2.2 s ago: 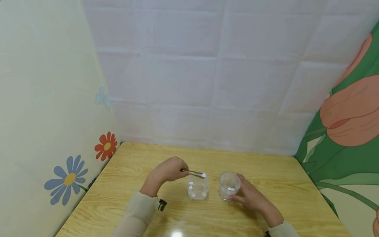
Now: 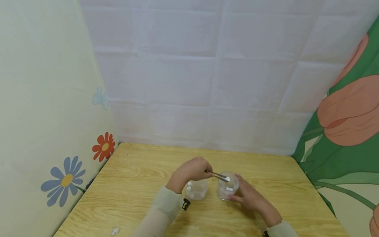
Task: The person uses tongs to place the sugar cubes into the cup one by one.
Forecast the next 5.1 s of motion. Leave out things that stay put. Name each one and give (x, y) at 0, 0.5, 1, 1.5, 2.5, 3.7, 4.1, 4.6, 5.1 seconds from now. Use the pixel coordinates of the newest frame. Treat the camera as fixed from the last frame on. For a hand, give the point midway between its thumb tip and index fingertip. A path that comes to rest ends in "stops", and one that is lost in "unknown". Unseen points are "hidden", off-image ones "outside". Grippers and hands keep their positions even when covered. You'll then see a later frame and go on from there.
metal tongs: (217, 176) (222, 178) (223, 180) (223, 182) (223, 181) (187, 173) (185, 175) (186, 178) (190, 182)
left hand: (214, 180) (217, 182) (218, 183) (218, 184) (217, 183) (183, 176) (182, 178) (182, 181) (188, 180)

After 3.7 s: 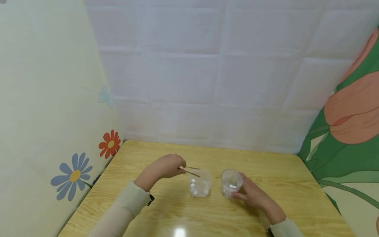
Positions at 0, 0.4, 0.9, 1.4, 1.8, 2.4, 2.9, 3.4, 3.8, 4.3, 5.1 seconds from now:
metal tongs: (190, 170) (189, 173) (189, 175) (193, 179) (193, 182) (193, 182) (194, 182) (197, 177) (195, 172) (195, 170) (205, 168)
white sugar cube: (193, 181) (193, 181) hidden hidden hidden hidden (193, 183) (198, 180) (201, 176) (205, 174) (216, 170)
left hand: (187, 174) (186, 175) (185, 178) (191, 177) (193, 175) (195, 175) (195, 175) (195, 176) (190, 174) (191, 174) (202, 171)

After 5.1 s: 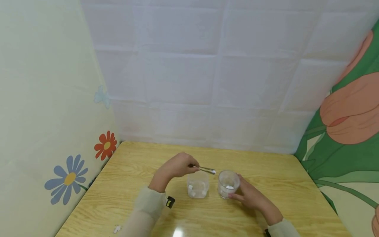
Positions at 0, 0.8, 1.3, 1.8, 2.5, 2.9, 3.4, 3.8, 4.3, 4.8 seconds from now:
metal tongs: (203, 169) (216, 172) (221, 176) (222, 177) (206, 168) (194, 171) (188, 179) (190, 181) stops
white sugar cube: (214, 172) (225, 175) (229, 180) hidden hidden hidden hidden hidden hidden hidden
left hand: (200, 172) (213, 175) (217, 180) (217, 180) (202, 171) (191, 173) (182, 180) (185, 179) (191, 182) (191, 183)

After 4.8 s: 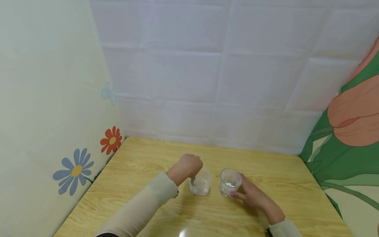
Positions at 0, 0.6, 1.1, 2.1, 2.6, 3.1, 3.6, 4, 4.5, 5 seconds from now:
metal tongs: (193, 181) (193, 182) (195, 180) (196, 171) (199, 169) (206, 168) (214, 168) (219, 172) (222, 174) (222, 176)
white sugar cube: (193, 184) (193, 184) (196, 182) (204, 174) (208, 172) (216, 171) (223, 171) (228, 175) (229, 179) (229, 180)
left hand: (194, 180) (194, 182) (194, 179) (190, 174) (192, 173) (201, 172) (207, 171) (215, 175) (218, 177) (218, 178)

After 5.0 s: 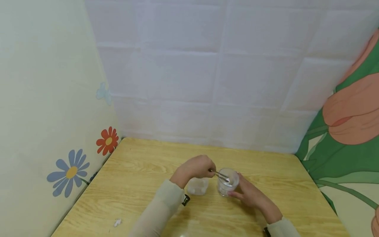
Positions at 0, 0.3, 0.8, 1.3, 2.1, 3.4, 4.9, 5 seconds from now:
metal tongs: (220, 175) (220, 173) (206, 168) (197, 172) (197, 180) (198, 184) (197, 170) (198, 169)
white sugar cube: (203, 190) (203, 190) (203, 190) (203, 190) (203, 190) (204, 188) (205, 174) (206, 172)
left hand: (216, 177) (215, 176) (203, 170) (191, 174) (192, 182) (193, 184) (192, 174) (192, 173)

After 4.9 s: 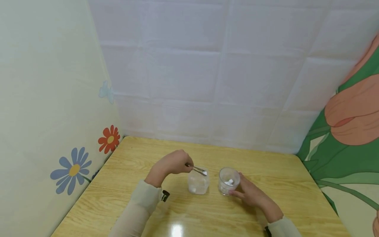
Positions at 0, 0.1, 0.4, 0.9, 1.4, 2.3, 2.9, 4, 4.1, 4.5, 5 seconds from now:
metal tongs: (197, 169) (199, 169) (201, 167) (210, 167) (218, 171) (224, 178) (224, 179) (197, 172) (195, 173) (192, 176) (192, 181)
white sugar cube: (205, 173) (206, 172) (210, 171) (219, 170) (227, 175) (230, 182) (231, 181) hidden hidden hidden hidden
left hand: (192, 173) (193, 172) (196, 170) (204, 169) (215, 173) (217, 178) (217, 179) (190, 172) (188, 172) (186, 174) (191, 182)

